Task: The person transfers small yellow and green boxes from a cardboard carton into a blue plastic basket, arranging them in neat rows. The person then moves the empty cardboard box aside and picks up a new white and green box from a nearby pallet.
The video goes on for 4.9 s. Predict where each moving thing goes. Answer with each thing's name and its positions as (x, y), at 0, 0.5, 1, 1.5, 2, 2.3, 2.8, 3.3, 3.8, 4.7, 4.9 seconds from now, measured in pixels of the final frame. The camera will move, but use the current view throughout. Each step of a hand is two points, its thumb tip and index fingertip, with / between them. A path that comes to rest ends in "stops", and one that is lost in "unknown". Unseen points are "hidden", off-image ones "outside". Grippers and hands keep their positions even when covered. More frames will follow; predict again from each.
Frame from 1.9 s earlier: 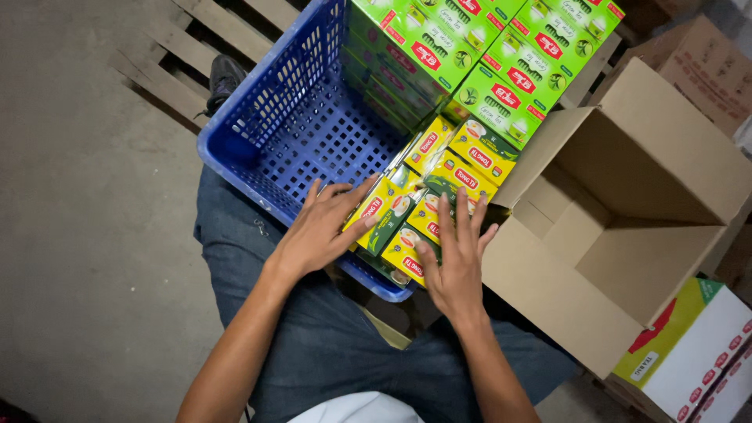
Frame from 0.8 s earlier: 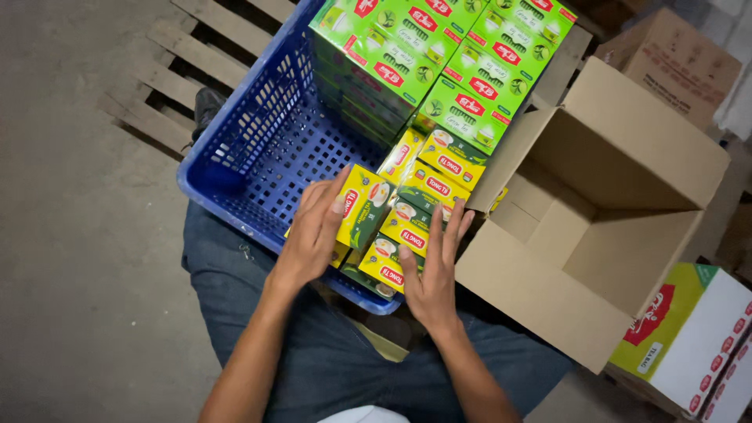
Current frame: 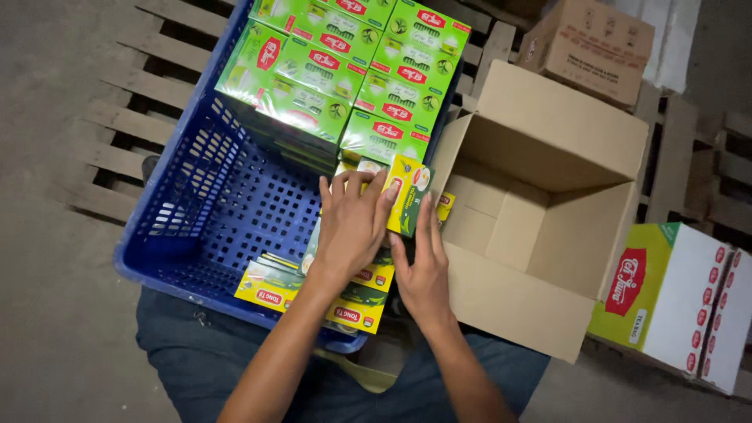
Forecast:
small yellow and green tea box: (405, 195) (398, 190) (394, 178) stops
small yellow and green tea box pack: (444, 207) (444, 207) (444, 207) (444, 207) (444, 207) (447, 215) (475, 214) (499, 226) (373, 286) (373, 234) (374, 230)
left hand: (396, 198)/(386, 180) (362, 180)/(370, 159) (361, 181)/(362, 158) (313, 202)/(330, 182) (219, 262)/(220, 245) (218, 258)/(217, 243) (209, 269)/(211, 254) (210, 276)/(209, 260) (355, 304)/(340, 235) (353, 258)/(338, 195) (366, 257)/(332, 167)
right hand: (394, 245)/(427, 204) (391, 231)/(430, 169) (397, 215)/(438, 158) (487, 208)/(495, 181) (450, 232)/(441, 183) (450, 244)/(439, 211) (476, 246)/(465, 213) (491, 246)/(505, 203) (382, 319)/(387, 283) (374, 268)/(430, 209) (373, 266)/(444, 198)

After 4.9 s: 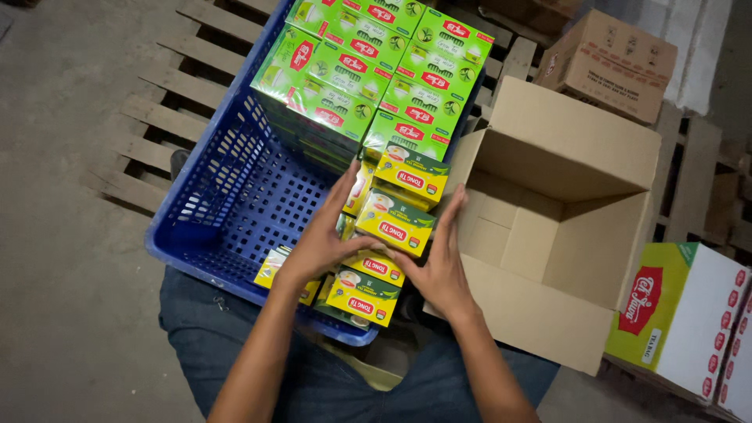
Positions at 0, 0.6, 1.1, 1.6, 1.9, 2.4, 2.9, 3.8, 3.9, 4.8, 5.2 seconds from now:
brown cardboard carton with open flaps: (550, 223) (550, 223) (550, 223) (550, 223) (550, 223) (550, 223) (550, 223) (544, 229) (543, 228) (672, 216) (296, 181)
left hand: (383, 251)/(357, 163) (375, 208)/(376, 167) (380, 215)/(382, 173) (374, 213)/(380, 173) (369, 209)/(379, 173) (366, 208)/(375, 169) (428, 323)/(411, 263) (474, 243)/(472, 206) (464, 239)/(457, 208) (465, 279)/(463, 240) (101, 314)/(76, 279)
right hand: (389, 261)/(462, 199) (387, 245)/(450, 199) (384, 248)/(435, 197) (382, 251)/(452, 199) (389, 245)/(447, 200) (385, 247)/(449, 201) (581, 303)/(610, 281) (602, 301)/(597, 291) (602, 299)/(598, 289) (734, 369)/(733, 348) (557, 333)/(585, 276)

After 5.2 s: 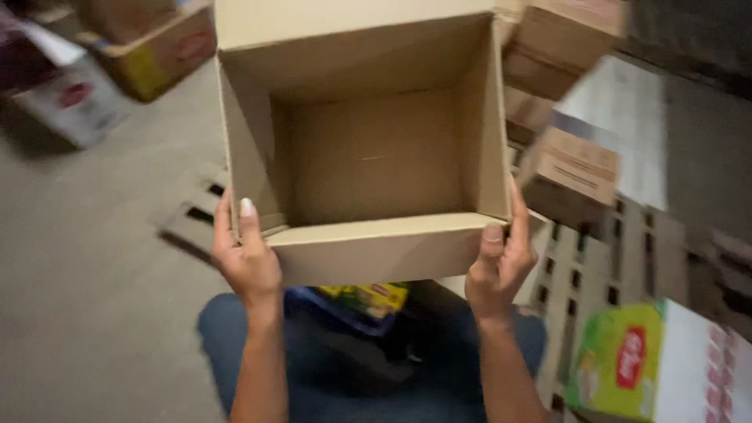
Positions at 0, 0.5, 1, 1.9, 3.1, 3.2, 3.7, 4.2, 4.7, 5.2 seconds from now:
brown cardboard carton with open flaps: (367, 147) (250, 167) (338, 86) (384, 186) (389, 199) (388, 200) (204, 283) stops
plain open-top cardboard carton: (526, 264) (526, 264) (526, 264) (526, 264) (526, 264) (526, 264) (526, 264) (526, 264) (513, 286) (553, 281)
left hand: (247, 212)/(238, 192) (141, 245)/(133, 232) (285, 152)/(266, 137) (378, 260)/(369, 231) (373, 270)/(367, 263) (373, 271)/(371, 255) (220, 289)/(194, 275) (555, 353)/(557, 340) (459, 319)/(452, 317) (472, 331)/(473, 287)
right hand: (507, 236)/(523, 212) (378, 233)/(386, 195) (398, 326)/(409, 298) (390, 377)/(394, 355) (378, 381)/(381, 359) (377, 382)/(380, 361) outside/(390, 392) (614, 381)/(622, 371) (528, 352)/(529, 346) (567, 362)/(565, 364)

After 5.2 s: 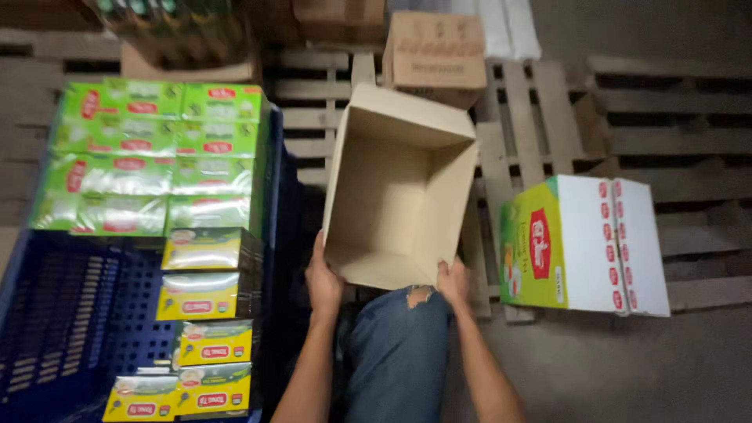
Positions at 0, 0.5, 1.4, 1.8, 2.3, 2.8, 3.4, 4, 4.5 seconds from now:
plain open-top cardboard carton: (397, 190) (481, 67) outside outside outside outside outside outside hidden
left hand: (337, 282)/(320, 239) (296, 229)/(284, 174) outside outside outside outside outside outside (336, 406)/(347, 363)
right hand: (441, 259)/(444, 258) (516, 230)/(516, 238) (81, 250)/(75, 213) outside outside outside/(2, 341) outside/(8, 347) outside (423, 375)/(418, 358)

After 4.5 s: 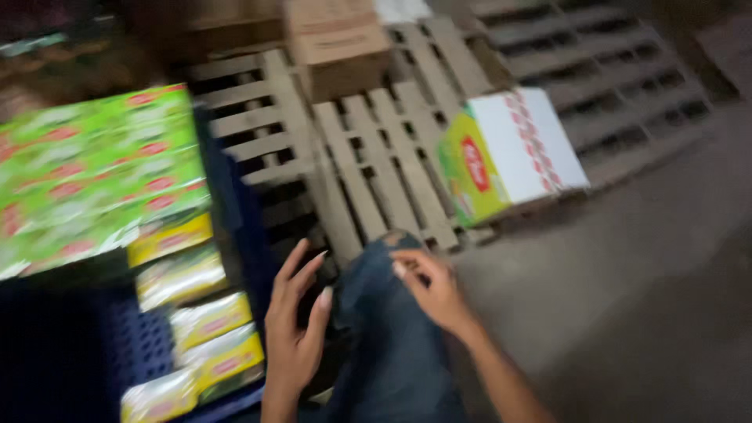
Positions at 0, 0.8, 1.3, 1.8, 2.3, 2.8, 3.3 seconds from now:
white and green tea carton: (509, 155) (428, 133) (438, 142) (484, 164) (471, 162) (440, 177) (365, 163)
left hand: (327, 300)/(324, 266) (423, 242)/(418, 224) (427, 192)/(422, 200) (457, 201)/(452, 207) (443, 195)/(442, 203) (390, 166)/(391, 167) (295, 149)/(298, 152)
right hand: (401, 275)/(393, 265) (471, 164)/(482, 169) (453, 226)/(445, 181) (543, 184)/(562, 173) (568, 176)/(567, 173) (549, 162)/(542, 165) (467, 144)/(459, 145)

